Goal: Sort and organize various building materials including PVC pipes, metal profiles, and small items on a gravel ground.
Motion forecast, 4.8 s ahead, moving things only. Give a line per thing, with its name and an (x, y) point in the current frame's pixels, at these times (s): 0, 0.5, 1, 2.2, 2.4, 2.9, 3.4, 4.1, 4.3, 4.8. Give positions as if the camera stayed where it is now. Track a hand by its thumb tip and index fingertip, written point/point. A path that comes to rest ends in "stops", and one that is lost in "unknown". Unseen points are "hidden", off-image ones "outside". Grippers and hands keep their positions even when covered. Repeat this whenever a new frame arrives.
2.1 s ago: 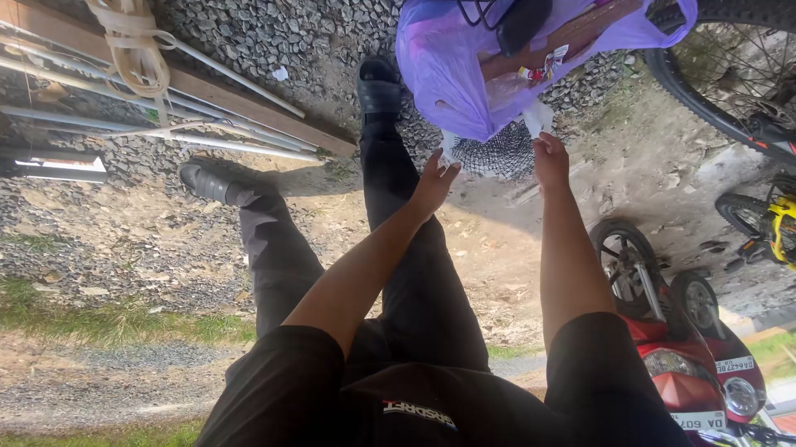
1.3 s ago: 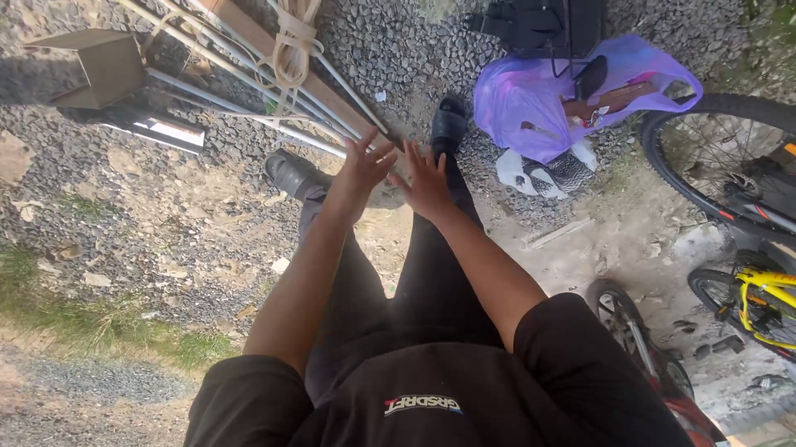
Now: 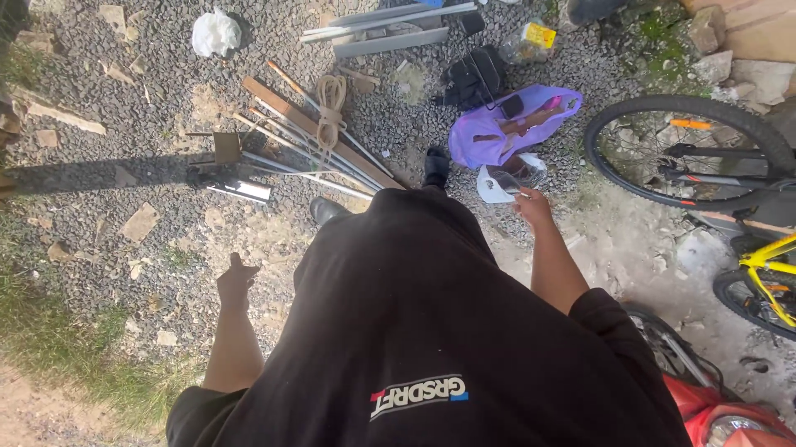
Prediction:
left hand: (239, 254)/(248, 256) (261, 237)/(262, 235) (264, 244)/(263, 244) (272, 264)/(273, 262) (268, 263)/(269, 262) (274, 271)/(274, 270) stops
right hand: (515, 191)/(520, 187) (514, 209)/(513, 215) (513, 204)/(515, 203) (510, 179)/(511, 179) (511, 172)/(511, 172) (508, 174)/(509, 174) (507, 177)/(508, 178) (510, 174)/(511, 175) (511, 173)/(514, 176) (509, 179)/(511, 182)

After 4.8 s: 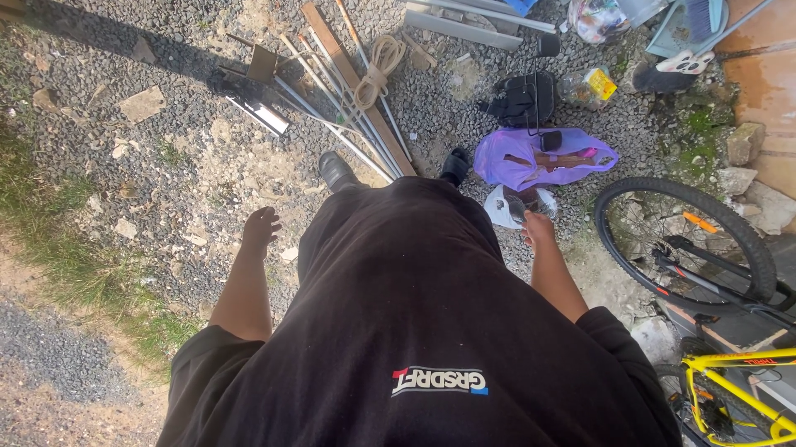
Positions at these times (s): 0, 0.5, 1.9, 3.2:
left hand: (271, 209)/(270, 207) (271, 208)/(270, 207) (212, 192)/(214, 192) (178, 200)/(184, 200)
right hand: (526, 211)/(525, 214) (525, 208)/(524, 212) (483, 221)/(484, 222) (460, 221)/(463, 223)

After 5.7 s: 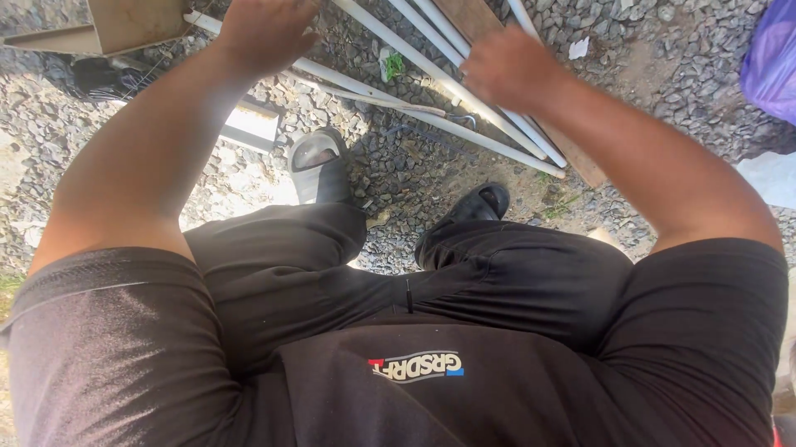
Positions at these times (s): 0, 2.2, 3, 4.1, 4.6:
short silver metal profile: (246, 124) (266, 118) outside (781, 45) (781, 45)
left hand: (317, 38)/(303, 13) (245, 153)/(252, 82) outside outside outside

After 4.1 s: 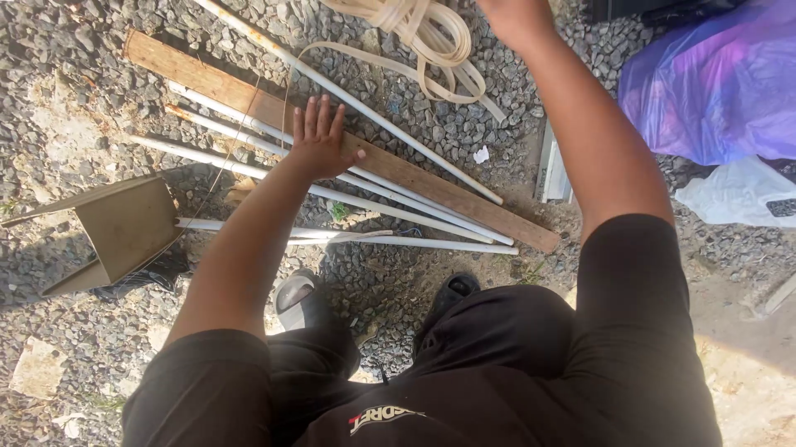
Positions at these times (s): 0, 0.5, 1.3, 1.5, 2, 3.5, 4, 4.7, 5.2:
long gray metal channel holding scraps: hidden hidden (424, 120) (456, 159) (459, 169) stops
bent U-shaped sheet metal cover: (124, 227) (124, 227) (124, 227) (124, 227) (124, 227) (124, 227) (124, 227) (106, 267) (109, 254)
pair of long white pipes: hidden hidden (408, 82) (466, 134) (469, 135) (366, 227) (370, 245) (364, 208) (384, 196)
left hand: (364, 153)/(339, 101) (355, 155)/(339, 112) (365, 220)/(375, 175) (351, 273)/(366, 248) (320, 131)/(322, 92) (269, 246)/(270, 216) (295, 251)/(314, 203) (211, 235)/(190, 233) (187, 224)/(180, 223)

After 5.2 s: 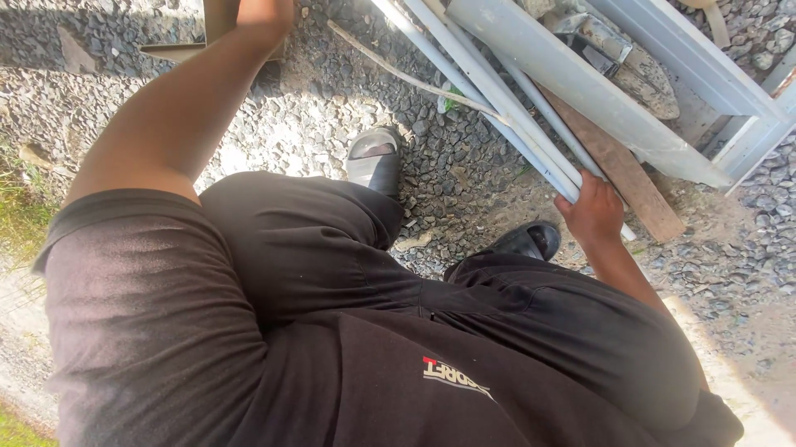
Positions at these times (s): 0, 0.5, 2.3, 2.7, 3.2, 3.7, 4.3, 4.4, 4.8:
short silver metal profile: (754, 139) (754, 139) (754, 139) (754, 139) (754, 139) (754, 139) (754, 139) (754, 139) (778, 109)
long gray metal channel holding scraps: (609, 72) (609, 72) (771, 317) (790, 322) outside stops
bent U-shaped sheet metal cover: (224, 25) (243, 34) outside outside outside outside outside stops
right hand: (558, 197)/(583, 172) (568, 189)/(600, 173) (672, 387)/(681, 402) (724, 326)/(759, 332) outside (777, 430)/(784, 414) (724, 413)/(729, 441) (790, 295)/outside (729, 130)/outside

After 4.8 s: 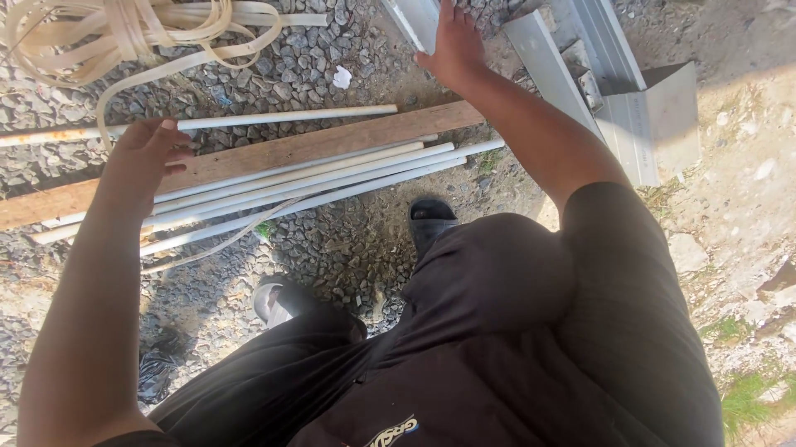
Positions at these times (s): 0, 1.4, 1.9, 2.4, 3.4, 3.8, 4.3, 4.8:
short silver metal profile: (417, 21) (570, 76) stops
crumpled black plastic bag: (162, 363) (162, 363) (162, 363) (162, 363) (176, 238) (272, 141) (262, 152) (255, 143)
white pipe with rusty end: (205, 123) (258, 136) (267, 127) (249, 194) hidden hidden hidden hidden
left hand: (170, 121)/(178, 121) (211, 168)/(218, 153) (204, 241)/(191, 237) unknown
right hand: (417, 58)/outside (350, 129)/(342, 102) (372, 112)/(372, 98) (399, 172)/(398, 157) (317, 200)/(305, 156) (300, 124)/(290, 115) (321, 119)/(331, 118) (288, 174)/(267, 149)

